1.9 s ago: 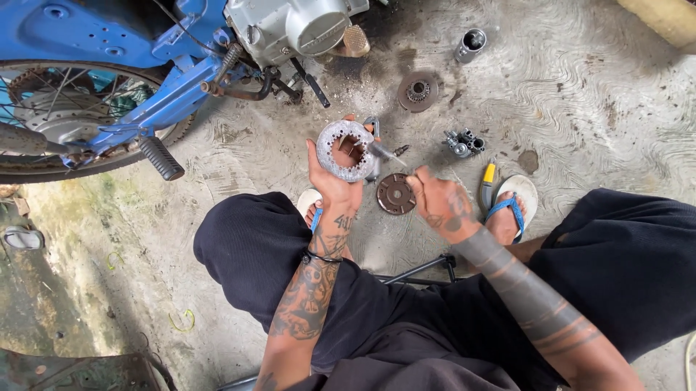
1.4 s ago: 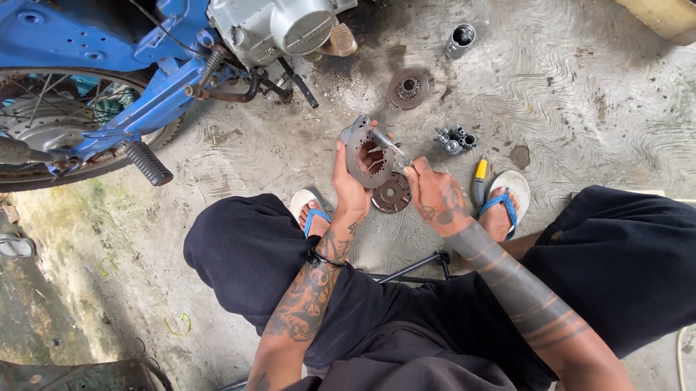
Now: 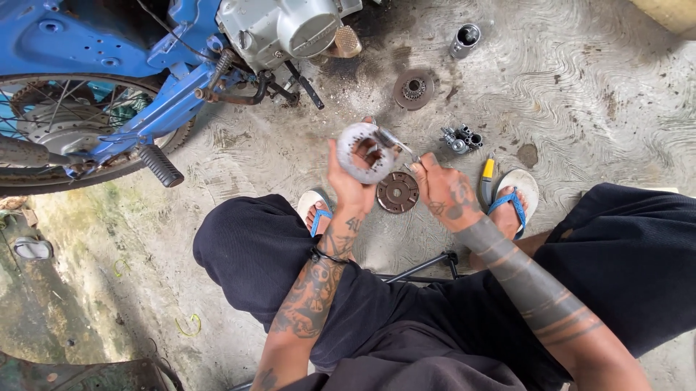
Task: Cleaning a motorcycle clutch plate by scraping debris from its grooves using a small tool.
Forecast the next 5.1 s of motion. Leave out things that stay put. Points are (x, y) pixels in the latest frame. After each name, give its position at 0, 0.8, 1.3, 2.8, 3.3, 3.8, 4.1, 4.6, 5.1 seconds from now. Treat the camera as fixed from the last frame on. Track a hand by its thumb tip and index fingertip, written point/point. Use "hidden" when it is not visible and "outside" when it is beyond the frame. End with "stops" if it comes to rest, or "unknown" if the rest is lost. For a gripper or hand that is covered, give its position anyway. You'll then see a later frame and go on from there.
ring-shaped steel clutch plate: (365, 153) (380, 162) (392, 171) (342, 222) (374, 243) (398, 227) (400, 224) (391, 194) (385, 185)
small thin-handled brush: (407, 150) (393, 171) (409, 162) (412, 192) (442, 210) (433, 235) (435, 224) (446, 188) (423, 194)
left hand: (324, 138)/(364, 117) (343, 146)/(379, 130) (355, 148)/(388, 134) (308, 205)/(349, 193) (349, 218)/(384, 217) (377, 200)/(412, 203) (377, 194)/(413, 196) (361, 173)/(397, 166) (353, 167)/(387, 157)
right hand: (415, 168)/(423, 171) (405, 183)/(411, 185) (414, 173)/(418, 177) (413, 204)/(415, 195) (447, 217)/(450, 210) (438, 236)/(451, 228) (436, 230)/(448, 218) (442, 194)/(456, 190) (424, 192)/(436, 189)

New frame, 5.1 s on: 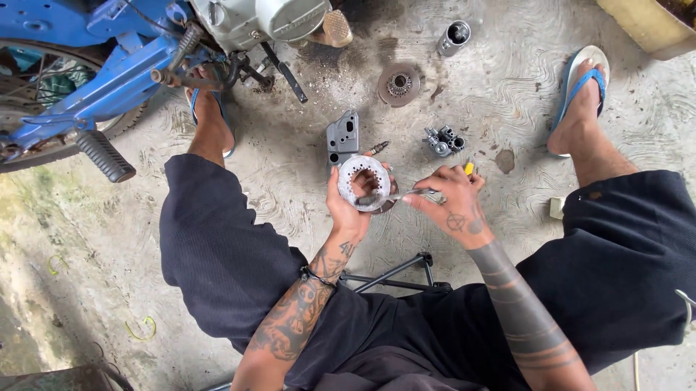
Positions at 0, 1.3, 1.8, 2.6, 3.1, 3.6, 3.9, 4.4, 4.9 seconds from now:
ring-shaped steel clutch plate: (364, 182) (359, 173) (356, 172) (355, 174) (354, 172) (357, 174) (357, 174) (362, 175) (369, 180)
small thin-handled brush: (405, 194) (417, 173) (417, 176) (411, 183) (407, 187) (416, 178) (406, 186) (422, 168) (415, 167)
left hand: (331, 163)/(368, 152) (323, 157)/(360, 139) (320, 155)/(357, 137) (313, 155)/(353, 138) (315, 155)/(355, 137) (319, 155)/(356, 138) (319, 157)/(359, 139) (325, 157)/(365, 141) (336, 158)/(375, 146)
right hand: (406, 193)/(418, 189) (413, 177)/(425, 178) (413, 181)/(424, 181) (410, 186)/(423, 185) (410, 182)/(424, 181) (416, 178)/(430, 174) (411, 178)/(424, 179) (415, 171)/(429, 172) (416, 167)/(431, 165)

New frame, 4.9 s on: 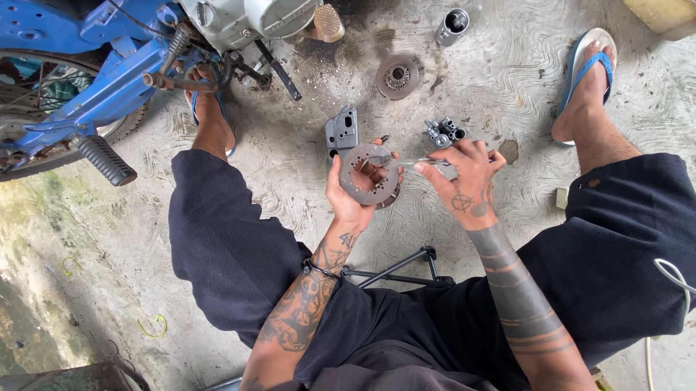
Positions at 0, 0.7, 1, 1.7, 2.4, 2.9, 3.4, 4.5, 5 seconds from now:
ring-shaped steel clutch plate: (369, 175) (381, 182) (382, 182) (382, 183) (378, 177) (367, 172) (355, 170) (354, 167) (368, 174)
small thin-handled brush: (414, 162) (409, 161) (416, 155) (406, 168) (403, 174) (400, 178) (390, 185) (421, 154) (414, 157)
left hand: (334, 153)/(375, 140) (347, 156)/(391, 154) (349, 155)/(397, 156) (345, 157)/(396, 154) (348, 160)/(381, 142) (336, 163)/(361, 137) (321, 163)/(344, 134) (320, 158)/(349, 129) (335, 161)/(370, 134)
right hand: (415, 161)/(431, 160) (410, 165)/(423, 165) (413, 159)/(424, 162) (408, 173)/(419, 173) (402, 174)/(415, 173) (401, 177)/(416, 176) (396, 184)/(406, 182) (416, 163)/(430, 159) (415, 159)/(427, 157)

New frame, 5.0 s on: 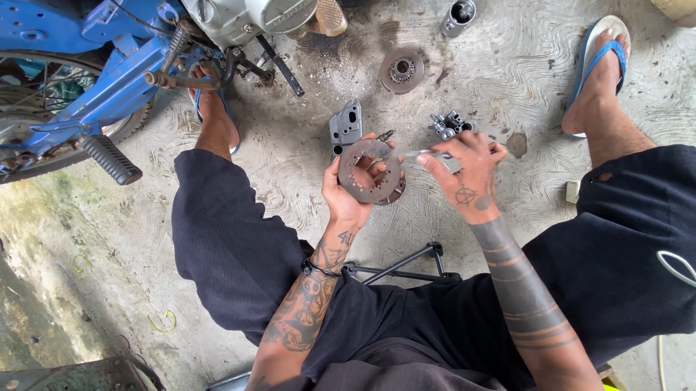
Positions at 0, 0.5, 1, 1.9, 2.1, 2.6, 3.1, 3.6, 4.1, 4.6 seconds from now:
ring-shaped steel clutch plate: (370, 171) (379, 176) (378, 174) (375, 171) (373, 171) (369, 167) (362, 164) (354, 162) stops
small thin-handled brush: (416, 153) (407, 158) (400, 164) (394, 179) (392, 179) (396, 179) (399, 175) stops
left hand: (336, 158)/(371, 131) (346, 161)/(383, 142) (350, 160)/(381, 137) (344, 160)/(376, 134) (342, 160)/(373, 134) (339, 159)/(368, 131) (329, 155)/(358, 125) (321, 155)/(348, 124) stops
right hand: (417, 155)/(429, 152) (412, 155)/(424, 155) (401, 168)/(413, 165) (396, 179)/(408, 171) (396, 179)/(407, 170) (397, 182)/(408, 175) (400, 180)/(412, 172) (403, 177)/(415, 171) (405, 177)/(418, 170) (408, 173)/(422, 168)

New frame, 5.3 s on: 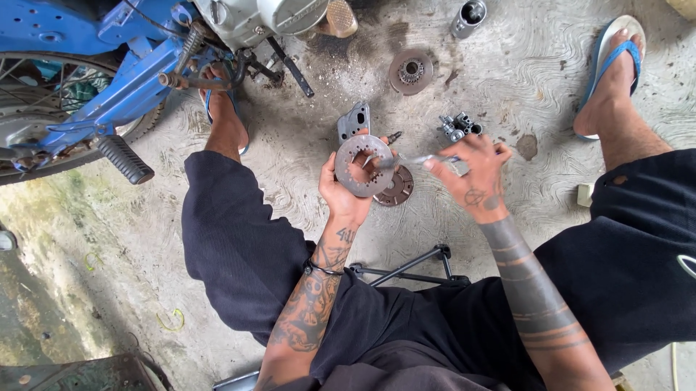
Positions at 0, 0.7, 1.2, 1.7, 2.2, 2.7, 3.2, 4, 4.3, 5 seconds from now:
ring-shaped steel clutch plate: (364, 165) (370, 164) (369, 163) (367, 161) (368, 162) (367, 161) (368, 163) (374, 168) (379, 182) (391, 223)
small thin-handled brush: (424, 160) (433, 152) (435, 153) (429, 157) (424, 166) (420, 168) (429, 162) (428, 164) (435, 172) (503, 160)
left hand: (331, 152)/(363, 125) (336, 146)/(379, 130) (335, 147)/(376, 132) (336, 145)/(370, 137) (336, 152)/(372, 129) (335, 154)/(371, 129) (335, 153)/(370, 124) (335, 145)/(382, 146) (339, 150)/(391, 159) (361, 195)/(415, 186)
right hand: (425, 159)/(440, 156) (433, 159)/(447, 152) (433, 158)/(448, 154) (426, 161)/(443, 157) (427, 165)/(443, 159) (425, 164)/(441, 159) (433, 158)/(449, 154) (435, 156)/(451, 153) (446, 157)/(457, 153) (512, 178)/(517, 176)

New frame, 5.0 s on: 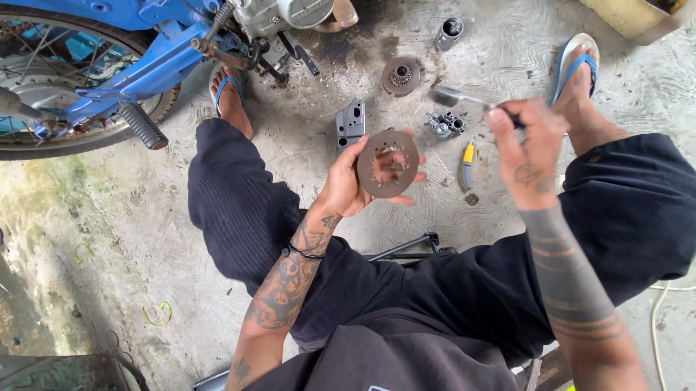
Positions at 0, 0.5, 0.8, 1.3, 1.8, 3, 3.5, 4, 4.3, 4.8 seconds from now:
ring-shaped steel clutch plate: (388, 164) (373, 156) (380, 167) (360, 130) (347, 97) (354, 76) (343, 74) (337, 80) stops
small thin-handled brush: (481, 103) (407, 193) (390, 177) (379, 180) (361, 140) (378, 115) (382, 110) (378, 114) (376, 110) (379, 115)
left hand: (363, 135)/(409, 132) (344, 136)/(387, 116) (346, 148)/(392, 129) (330, 139)/(368, 111) (307, 105)/(336, 63) (323, 80)/(342, 30) (309, 74)/(334, 29) (295, 65)/(339, 37) (308, 70)/(348, 44) (303, 53)/(347, 52)
right hand: (489, 116)/(492, 118) (420, 214)/(414, 193) (402, 211)/(392, 171) (406, 214)/(395, 177) (409, 178)/(395, 145) (390, 143)/(380, 112) (396, 139)/(387, 111) (395, 136)/(383, 107) (390, 134)/(379, 105) (391, 135)/(378, 106)

